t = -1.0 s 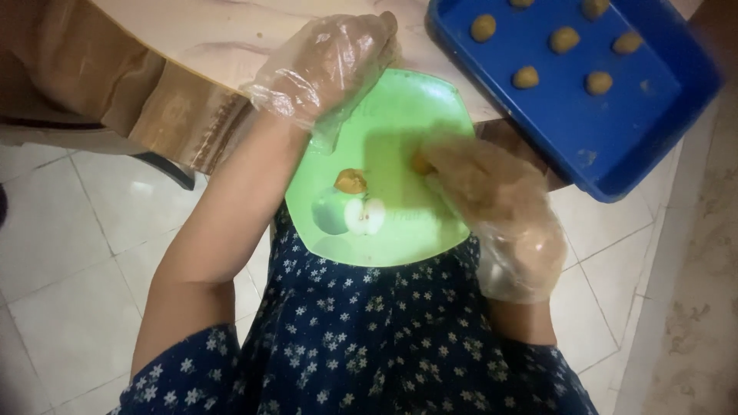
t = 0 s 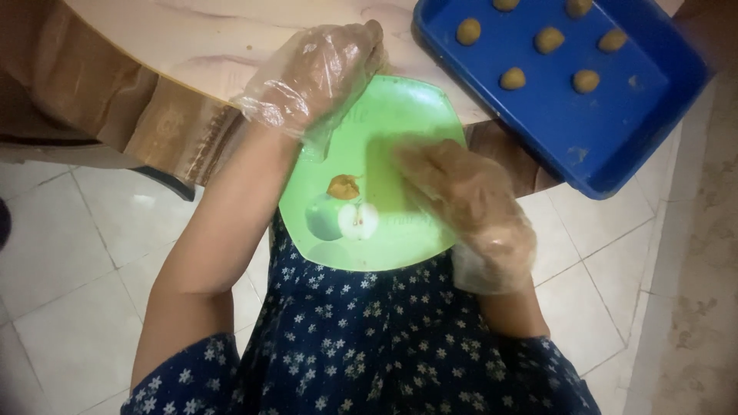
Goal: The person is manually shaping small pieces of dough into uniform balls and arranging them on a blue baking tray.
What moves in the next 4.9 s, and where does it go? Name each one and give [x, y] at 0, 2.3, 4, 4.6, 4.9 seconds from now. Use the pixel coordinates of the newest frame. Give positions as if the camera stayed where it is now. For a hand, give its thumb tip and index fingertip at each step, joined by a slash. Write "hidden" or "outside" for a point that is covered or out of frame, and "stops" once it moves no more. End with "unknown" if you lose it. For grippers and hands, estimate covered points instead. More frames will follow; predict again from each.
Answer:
left hand: [336, 46]/[339, 38] [331, 42]/[340, 33] [349, 49]/[348, 48] [315, 31]/[324, 19] [337, 33]/[327, 32]
right hand: [417, 159]/[409, 165] [404, 170]/[396, 152] [388, 178]/[398, 182] [393, 181]/[389, 162] [392, 183]/[385, 161]

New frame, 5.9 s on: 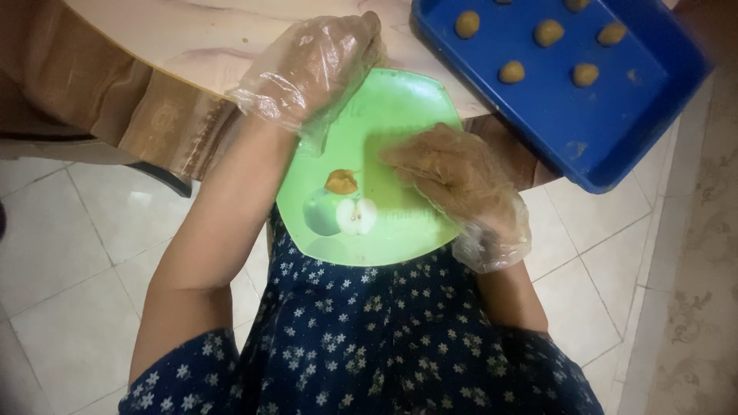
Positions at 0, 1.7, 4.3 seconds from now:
left hand: [329, 32]/[329, 31] [329, 26]/[317, 40] [330, 28]/[328, 31]
right hand: [405, 171]/[382, 153] [587, 104]/[610, 80] [382, 163]/[354, 145]

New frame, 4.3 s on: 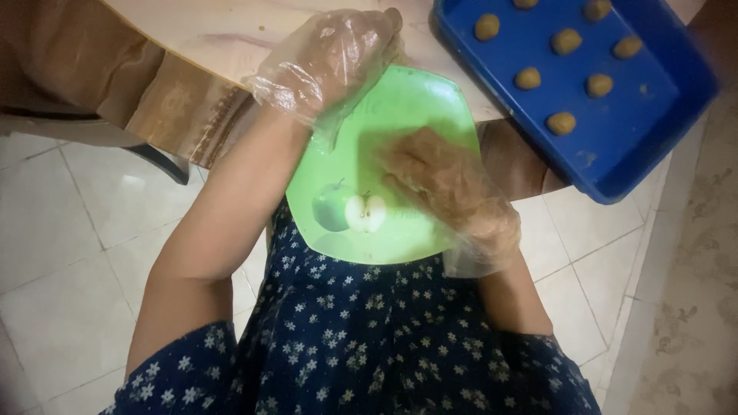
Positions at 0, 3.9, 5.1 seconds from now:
left hand: [352, 23]/[349, 26] [356, 15]/[353, 18] [383, 42]/[367, 45]
right hand: [394, 163]/[369, 143] [399, 172]/[394, 152] [389, 176]/[354, 149]

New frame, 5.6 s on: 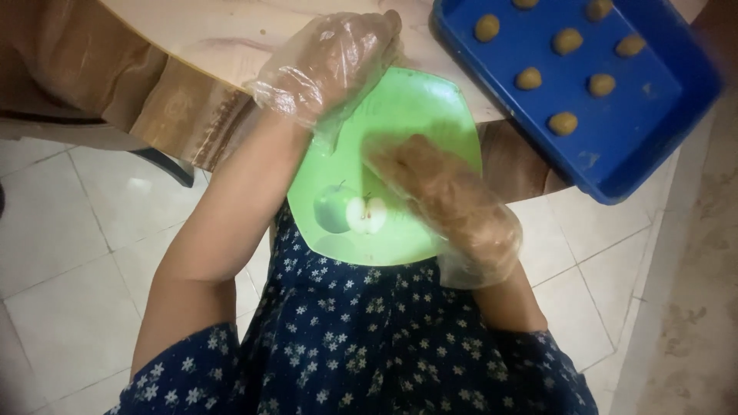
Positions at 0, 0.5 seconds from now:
left hand: [384, 35]/[366, 32] [353, 27]/[344, 26]
right hand: [384, 175]/[381, 131] [395, 158]/[408, 142]

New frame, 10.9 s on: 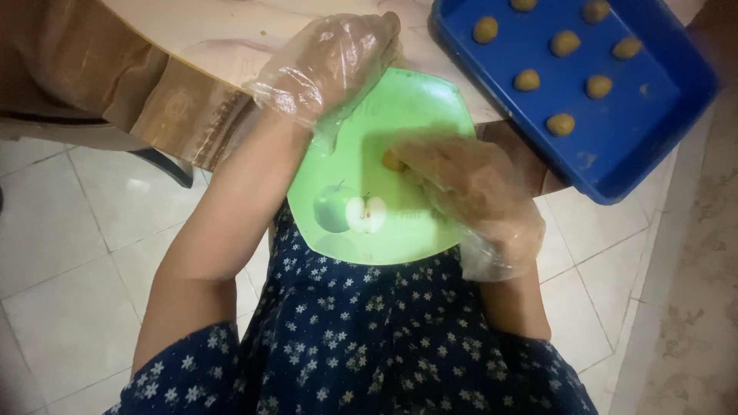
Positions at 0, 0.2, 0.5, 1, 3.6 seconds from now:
left hand: [377, 45]/[370, 42] [370, 53]/[369, 50] [347, 21]/[346, 21] [368, 44]/[363, 43] [365, 29]/[363, 41]
right hand: [432, 131]/[397, 148] [407, 205]/[398, 146] [412, 149]/[402, 121] [399, 141]/[386, 132] [406, 148]/[363, 148]

